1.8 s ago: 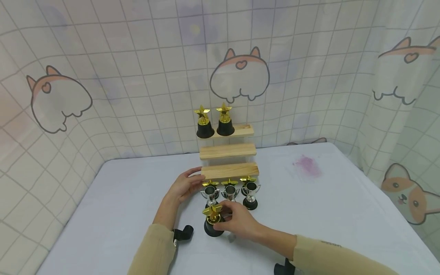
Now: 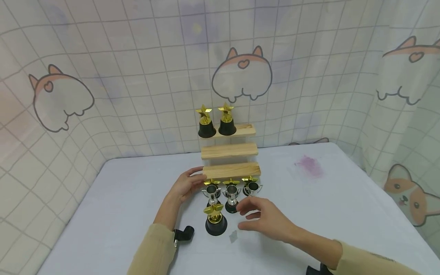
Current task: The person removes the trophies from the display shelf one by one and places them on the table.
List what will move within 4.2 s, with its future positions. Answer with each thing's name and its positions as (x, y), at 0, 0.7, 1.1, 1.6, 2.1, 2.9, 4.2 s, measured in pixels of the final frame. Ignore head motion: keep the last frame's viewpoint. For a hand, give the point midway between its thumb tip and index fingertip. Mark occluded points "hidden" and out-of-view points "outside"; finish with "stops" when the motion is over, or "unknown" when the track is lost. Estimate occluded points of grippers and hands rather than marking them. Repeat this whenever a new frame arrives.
right hand: (235, 213) (242, 190) (242, 178) (241, 161) (241, 144) (235, 125) (226, 120)

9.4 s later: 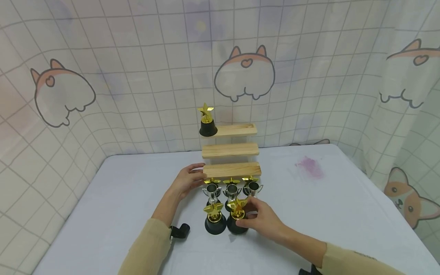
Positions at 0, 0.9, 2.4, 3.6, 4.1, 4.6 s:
right hand: (236, 212) (238, 210) (252, 185) (239, 148) (229, 137) (220, 127)

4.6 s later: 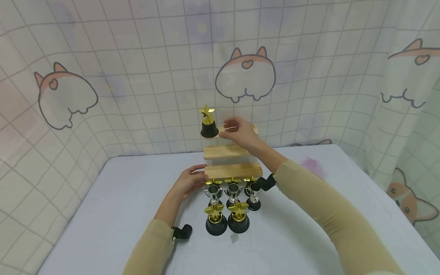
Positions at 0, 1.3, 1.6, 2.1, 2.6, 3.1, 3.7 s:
gold star trophy with black base: (209, 123) (208, 123) (208, 123) (208, 123) (211, 122) (215, 122) (228, 127)
right hand: (221, 129) (208, 124) (208, 122) (209, 122) (211, 121) (215, 121) (227, 126)

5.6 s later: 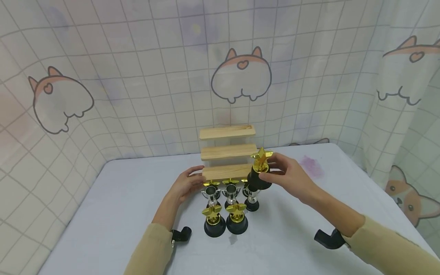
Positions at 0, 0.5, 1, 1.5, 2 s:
gold star trophy with black base: (260, 171) (263, 187) (263, 201) (263, 207) (261, 213)
right hand: (258, 167) (261, 181) (261, 194) (261, 200) (258, 206)

